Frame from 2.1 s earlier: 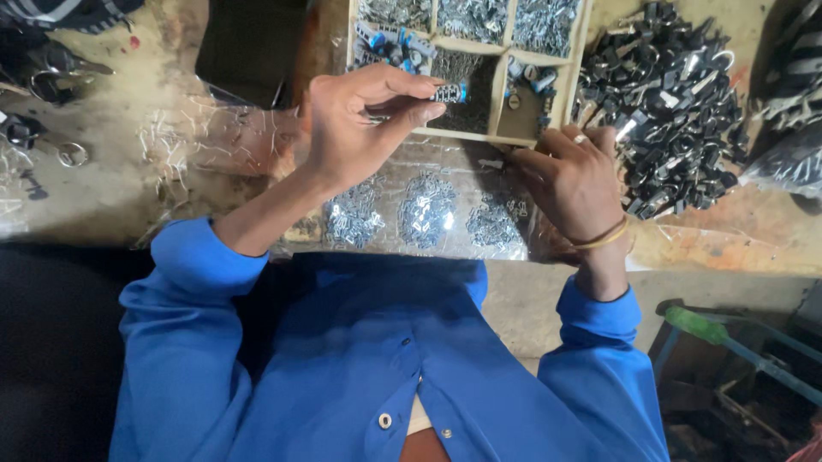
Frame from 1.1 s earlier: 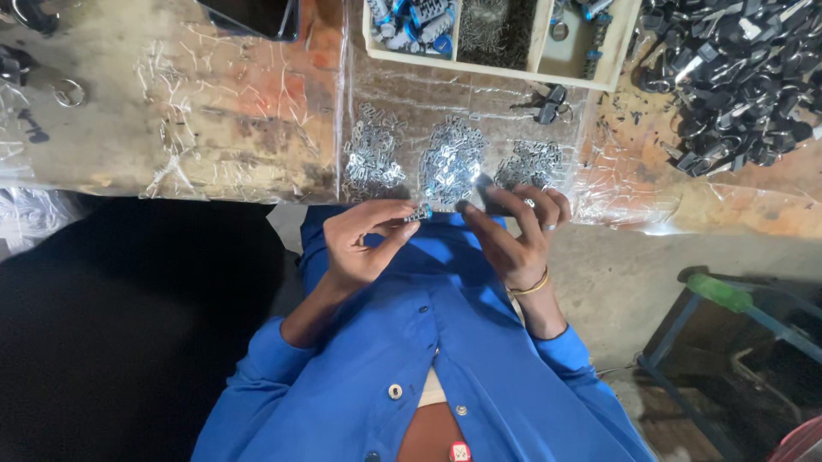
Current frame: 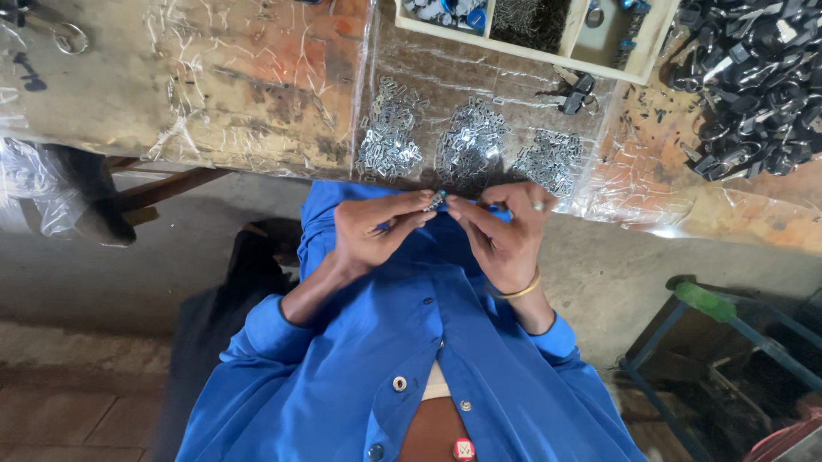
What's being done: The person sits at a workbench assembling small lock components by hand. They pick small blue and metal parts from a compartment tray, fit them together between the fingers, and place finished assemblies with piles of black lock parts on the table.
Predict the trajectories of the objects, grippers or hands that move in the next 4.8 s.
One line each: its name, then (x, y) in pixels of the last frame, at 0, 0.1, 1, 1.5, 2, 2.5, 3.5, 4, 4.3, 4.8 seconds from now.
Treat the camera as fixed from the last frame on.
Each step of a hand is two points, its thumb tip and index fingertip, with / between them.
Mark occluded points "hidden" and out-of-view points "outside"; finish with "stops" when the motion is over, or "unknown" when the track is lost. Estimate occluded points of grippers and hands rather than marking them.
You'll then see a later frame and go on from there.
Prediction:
metal lock cylinder with blue end: (435, 200) (425, 196) (441, 192) (445, 190) (435, 191) (387, 193) (442, 192) (427, 192) (427, 190) (414, 186)
left hand: (424, 215)/(422, 196) (414, 212)/(412, 194) (428, 206)/(430, 186) (430, 208)/(432, 189) (422, 209)/(422, 191) (378, 207)/(374, 194) (430, 207)/(430, 189) (415, 210)/(412, 193) (415, 206)/(413, 190) (404, 202)/(399, 187)
right hand: (448, 215)/(451, 198) (445, 207)/(451, 193) (455, 203)/(478, 188) (453, 207)/(472, 198) (442, 206)/(448, 199) (424, 190)/(424, 186) (452, 203)/(467, 193) (448, 202)/(455, 187) (450, 198)/(462, 186) (438, 196)/(439, 175)

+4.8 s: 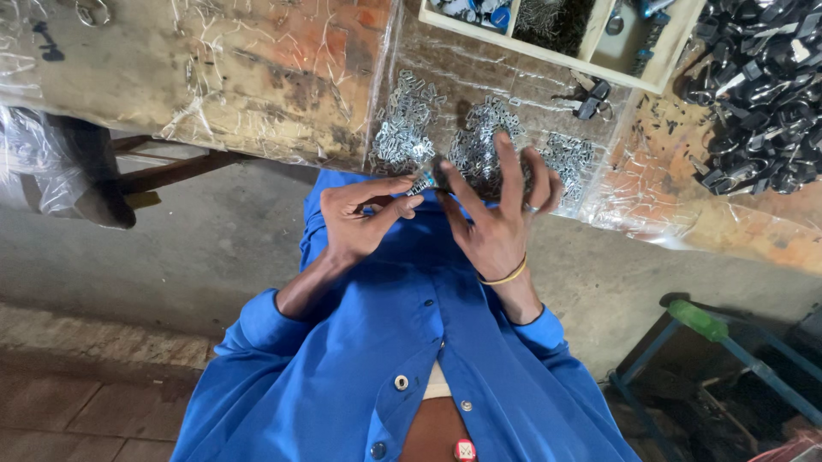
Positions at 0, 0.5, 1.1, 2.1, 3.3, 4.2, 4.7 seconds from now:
metal lock cylinder with blue end: (421, 185) (447, 194) (462, 219) (454, 196) (448, 197) (450, 210) (448, 191)
pair of black-headed keys on a ring: (590, 99) (590, 99) (590, 99) (590, 99) (590, 99) (538, 165) (515, 195)
left hand: (410, 200)/(407, 185) (433, 207)/(434, 190) (449, 230)/(448, 215) (440, 212)/(441, 192) (436, 209)/(434, 189) (451, 221)/(457, 202) (444, 195)/(448, 179)
right hand: (446, 196)/(448, 174) (465, 204)/(470, 200) (495, 212)/(505, 195) (460, 210)/(477, 202) (484, 214)/(489, 211) (555, 128)/(582, 108) (499, 197)/(506, 179)

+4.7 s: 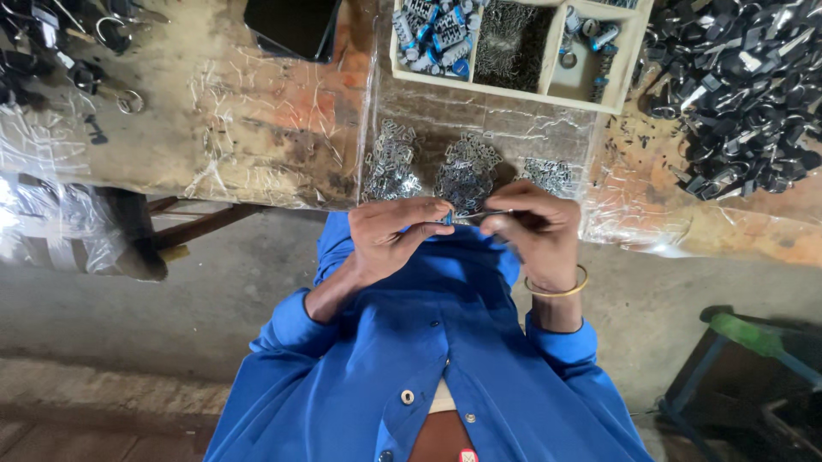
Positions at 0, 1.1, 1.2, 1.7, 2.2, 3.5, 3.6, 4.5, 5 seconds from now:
metal lock cylinder with blue end: (442, 218) (519, 187) (508, 180) (456, 207) (504, 356) hidden hidden hidden hidden
pair of black-headed keys on a ring: (503, 216) (553, 198) (543, 190) (509, 208) (517, 333) hidden hidden hidden hidden
pair of black-headed keys on a ring: hidden hidden hidden hidden hidden hidden (677, 146) (615, 165) (567, 134)
left hand: (439, 222)/(440, 207) (441, 245)/(432, 223) (446, 236)/(436, 208) (443, 212)/(450, 199) (436, 265)/(449, 246) (542, 66)/(568, 44) (565, 65)/(579, 56) (586, 92)/(604, 90) (536, 24)/(555, 13)
right hand: (492, 219)/(495, 202) (534, 202)/(550, 179) (528, 194)/(544, 172) (478, 217)/(484, 202) (517, 234)/(523, 236) (715, 123)/(721, 132) (685, 130)/(697, 127) (607, 172)/(616, 172) (553, 127)/(560, 115)

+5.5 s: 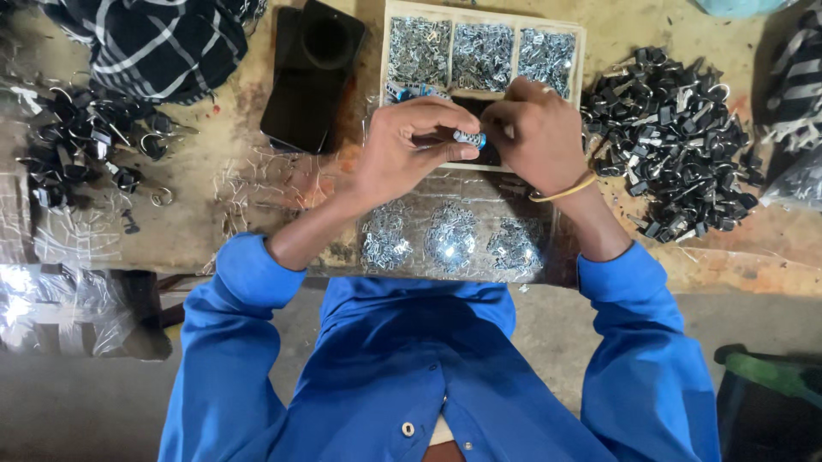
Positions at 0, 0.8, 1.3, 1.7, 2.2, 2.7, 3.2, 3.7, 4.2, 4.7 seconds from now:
right hand: (487, 126)/(491, 122) (491, 120)/(497, 114) (488, 129)/(480, 122) (485, 131)/(478, 122) (491, 128)/(501, 118) (479, 140)/(473, 128) (496, 133)/(497, 122) (485, 128)/(485, 122) stops

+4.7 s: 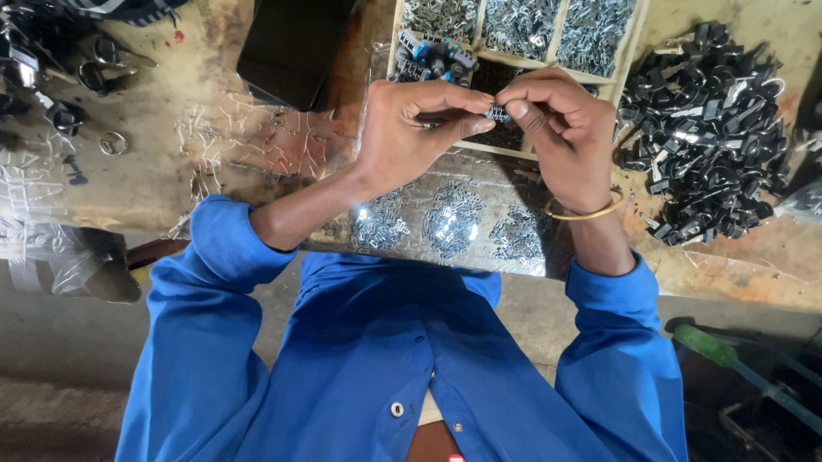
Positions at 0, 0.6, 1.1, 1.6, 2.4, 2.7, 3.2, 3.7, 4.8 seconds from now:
metal lock cylinder with blue end: (498, 113) (499, 110) (498, 107) (495, 111) (498, 107) (502, 105) (426, 243) (424, 256) (447, 270)
left hand: (482, 122)/(484, 104) (478, 119)/(480, 104) (477, 117)/(479, 102) (476, 120)/(478, 105) (478, 114)/(480, 97) (485, 112)/(485, 92) (414, 252)/(406, 238) (416, 269)/(413, 253) (427, 279)/(433, 272)
right hand: (512, 106)/(508, 93) (533, 74)/(533, 58) (535, 88)/(535, 87) (511, 102)/(517, 95) (566, 130)/(572, 126) (534, 197)/(539, 182) (477, 272)/(476, 270) (450, 267)/(454, 266) (453, 279)/(471, 273)

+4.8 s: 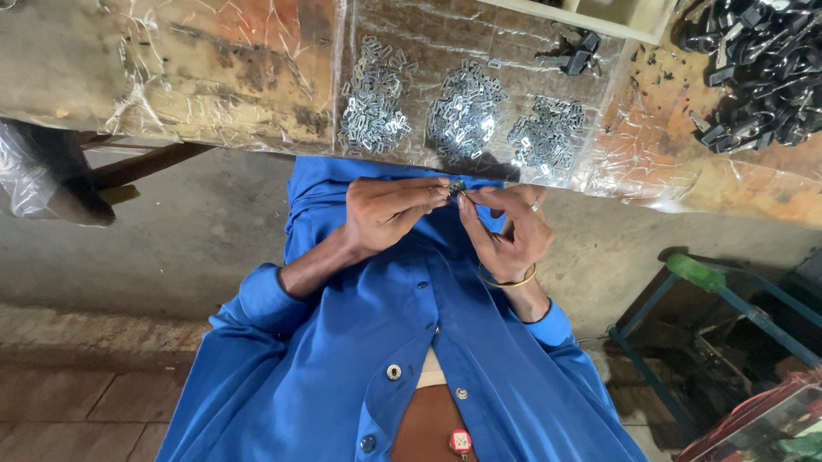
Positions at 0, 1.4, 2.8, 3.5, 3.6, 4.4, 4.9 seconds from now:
metal lock cylinder with blue end: (455, 189) (420, 170) (433, 173) (449, 183) (451, 199) (431, 173) (430, 170)
left hand: (431, 199)/(439, 191) (406, 182)/(401, 171) (420, 187)/(419, 174) (428, 199)/(435, 190) (433, 206)/(440, 199) (417, 185)/(414, 176) (417, 183)/(414, 170)
right hand: (462, 198)/(483, 189) (445, 183)/(455, 173) (469, 188)/(478, 185) (457, 202)/(464, 198) (457, 215)/(464, 199) (486, 185)/(504, 170) (491, 187)/(501, 181)

